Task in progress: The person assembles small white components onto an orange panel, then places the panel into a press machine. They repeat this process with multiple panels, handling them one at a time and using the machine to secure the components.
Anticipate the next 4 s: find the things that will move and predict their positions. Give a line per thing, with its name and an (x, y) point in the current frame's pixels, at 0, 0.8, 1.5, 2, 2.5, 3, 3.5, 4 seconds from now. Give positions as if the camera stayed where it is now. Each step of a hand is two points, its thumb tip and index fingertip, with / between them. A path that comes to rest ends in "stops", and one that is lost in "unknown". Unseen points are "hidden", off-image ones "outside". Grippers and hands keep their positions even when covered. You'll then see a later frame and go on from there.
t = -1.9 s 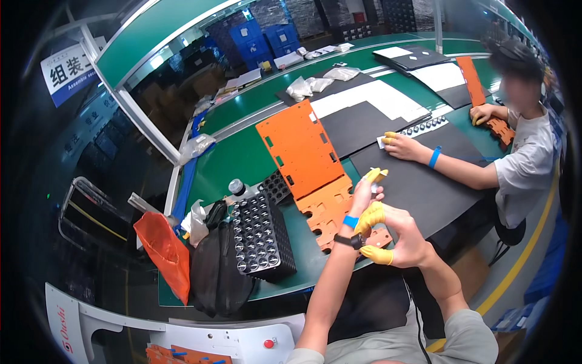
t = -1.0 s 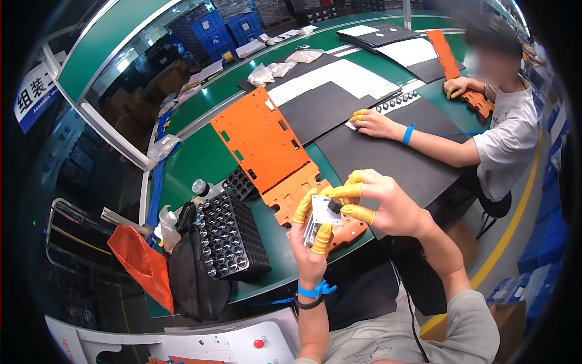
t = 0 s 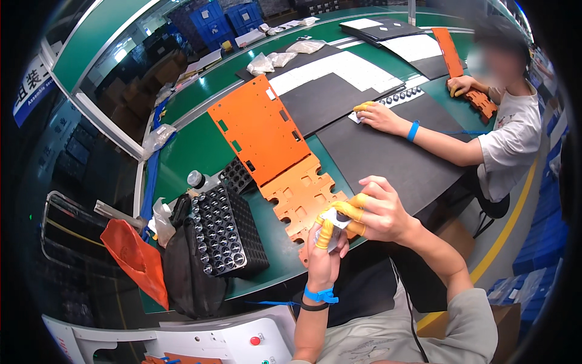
stack of white square plates: (327, 238) (309, 234) (306, 233) (305, 236) (301, 234) (299, 238) (308, 244) (312, 244)
white square plate: (335, 217) (317, 175) stops
white square plate: hidden hidden hidden hidden hidden (302, 222) (317, 227) (319, 229)
small black round lens: hidden hidden hidden hidden hidden (292, 188) (324, 215) (325, 220)
left hand: (323, 223)/(334, 211) (293, 220)/(311, 208) (300, 235)/(301, 213) (287, 229)/(302, 218) (285, 225)/(296, 216) (289, 229)/(299, 215) (309, 234)/(311, 216) (321, 239)/(313, 214)
right hand: (349, 218)/(341, 205) (326, 169)/(337, 172) (334, 167)/(338, 175) (244, 192)/(249, 182) (207, 197)/(209, 187) (298, 199)/(290, 180) (334, 220)/(322, 205) (334, 227)/(324, 211)

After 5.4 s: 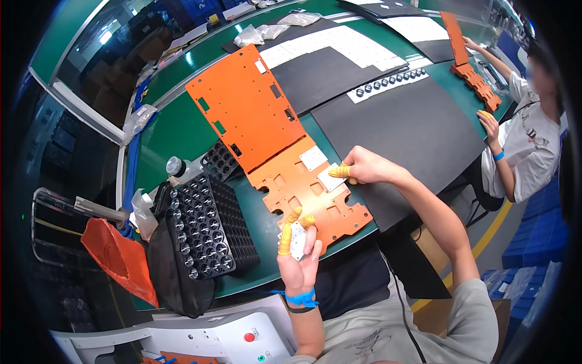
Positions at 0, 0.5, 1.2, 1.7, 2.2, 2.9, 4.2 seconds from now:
stack of white square plates: (296, 240) (292, 239) (298, 231) (279, 242) (289, 243) (312, 253) (320, 259)
white square plate: hidden hidden hidden hidden (281, 223) (319, 234) (327, 239)
small black round lens: hidden hidden hidden hidden (311, 224) (332, 224) (331, 236)
left hand: (284, 227)/(296, 209) (279, 226)/(290, 216) (278, 234)/(293, 213) (271, 246)/(288, 225) (276, 230)/(282, 206) (327, 246)/(303, 208) (344, 251)/(312, 213)
right hand: (331, 173)/(351, 182) (334, 176)/(351, 177) (209, 284)/(214, 267) (197, 274)/(195, 264) (318, 239)/(317, 214) (343, 231)/(328, 213) (346, 242)/(343, 225)

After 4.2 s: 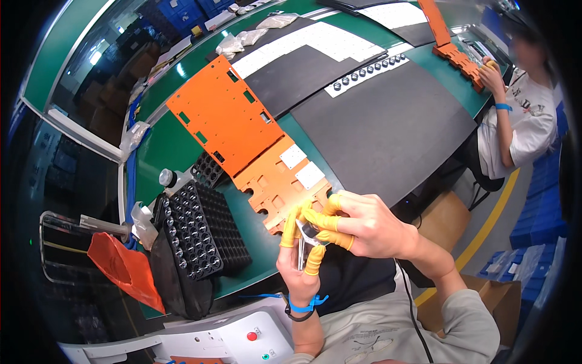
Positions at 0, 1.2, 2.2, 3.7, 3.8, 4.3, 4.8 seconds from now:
stack of white square plates: (302, 254) (288, 231) (282, 252) (289, 272) (292, 273) (290, 269) (304, 279)
white square plate: (308, 234) (329, 193) stops
white square plate: hidden hidden hidden (277, 260) (282, 262) (281, 260) (298, 269)
small black round lens: hidden hidden hidden (288, 249) (289, 251) (293, 255) (303, 263)
left hand: (324, 245)/(292, 210) (301, 212)/(293, 200) (270, 252)/(278, 228) (268, 263)/(276, 229) (272, 262)/(280, 229) (281, 262)/(286, 233) (280, 269)/(308, 232)
right hand: (325, 235)/(320, 219) (335, 190)/(345, 193) (290, 200)/(290, 192) (299, 253)/(285, 242) (302, 256)/(286, 243) (302, 268)/(297, 246) (319, 268)/(306, 250)

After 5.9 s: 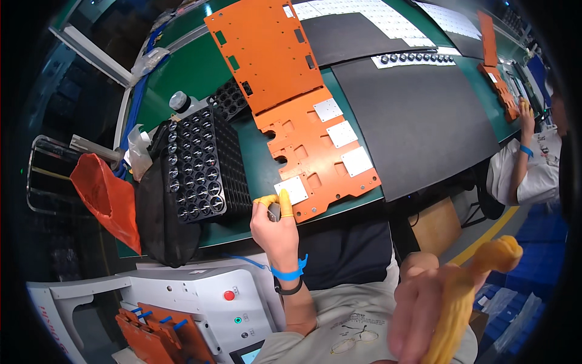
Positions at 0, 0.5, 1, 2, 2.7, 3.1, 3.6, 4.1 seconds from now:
stack of white square plates: (274, 212) (282, 205) (282, 202) (272, 256) (275, 251) (276, 248) (298, 231) (299, 243)
white square plate: hidden hidden hidden hidden hidden (278, 237) (299, 217) (316, 227)
small black round lens: hidden hidden hidden hidden hidden (282, 225) (322, 210) (325, 211)
left hand: (282, 194)/(276, 198) (293, 190)/(283, 198) (294, 189)/(284, 195) (259, 234)/(279, 234) (263, 234)/(280, 231) (250, 233)/(267, 206) (285, 230)/(290, 185) (327, 240)/(297, 201)
right hand: (506, 302)/(512, 240) (503, 316)/(519, 207) (423, 326)/(467, 249) (177, 185)/(181, 169) (224, 221)/(225, 198) (296, 237)/(295, 212) (329, 225)/(328, 198) (338, 221)/(329, 199)

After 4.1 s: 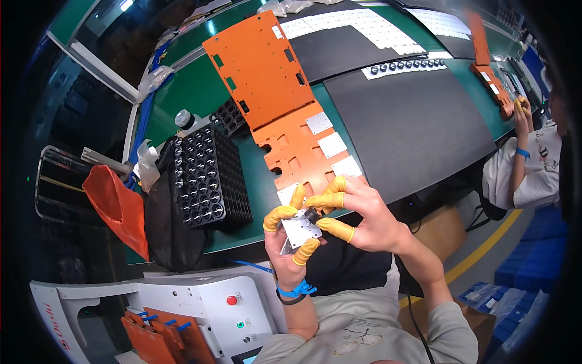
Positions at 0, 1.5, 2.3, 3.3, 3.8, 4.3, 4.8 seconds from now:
white square plate: (301, 229) (316, 220) (270, 182) (278, 176) (281, 170) stops
white square plate: hidden hidden hidden hidden (277, 231) (243, 268) (244, 257)
left hand: (315, 242)/(288, 208) (300, 218)/(310, 210) (263, 190)/(258, 190) (271, 178)/(266, 186) (295, 213)/(272, 214) (223, 277)/(236, 246) (233, 277)/(233, 227)
right hand: (326, 225)/(314, 205) (314, 227)/(310, 199) (371, 205)/(374, 187) (387, 219)/(384, 208) (315, 211)/(312, 193) (189, 183)/(192, 176) (237, 239)/(236, 218)

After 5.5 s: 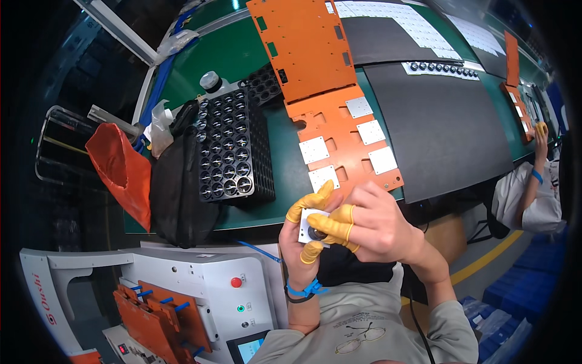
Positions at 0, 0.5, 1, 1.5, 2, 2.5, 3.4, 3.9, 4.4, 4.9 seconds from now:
orange hinged fixture panel: (321, 95) (321, 95) (321, 95) (321, 95) (321, 95) (321, 95) (321, 95) (322, 94) (343, 139) (346, 132)
white square plate: (314, 227) (330, 229) (364, 215) (354, 193) (295, 122) (299, 126) (301, 123) (302, 124) hidden hidden
small black round lens: (317, 232) (324, 234) (356, 217) hidden hidden hidden hidden hidden hidden hidden
left hand: (319, 250)/(314, 193) (310, 237)/(335, 197) (371, 245)/(347, 198) (345, 190)/(332, 189) (288, 124)/(280, 132) (291, 128)/(284, 137) (298, 122)/(287, 139) (307, 149)/(291, 157) (326, 200)/(315, 191) (348, 197)/(328, 189)
right hand: (342, 237)/(324, 220) (344, 240)/(327, 227) (368, 218)/(356, 201) (375, 208)/(379, 170) (411, 147)/(417, 123) (419, 152)/(423, 123) (351, 86)/(352, 61) (344, 35)/(344, 33) (394, 177)/(388, 146) (392, 118)/(379, 117)

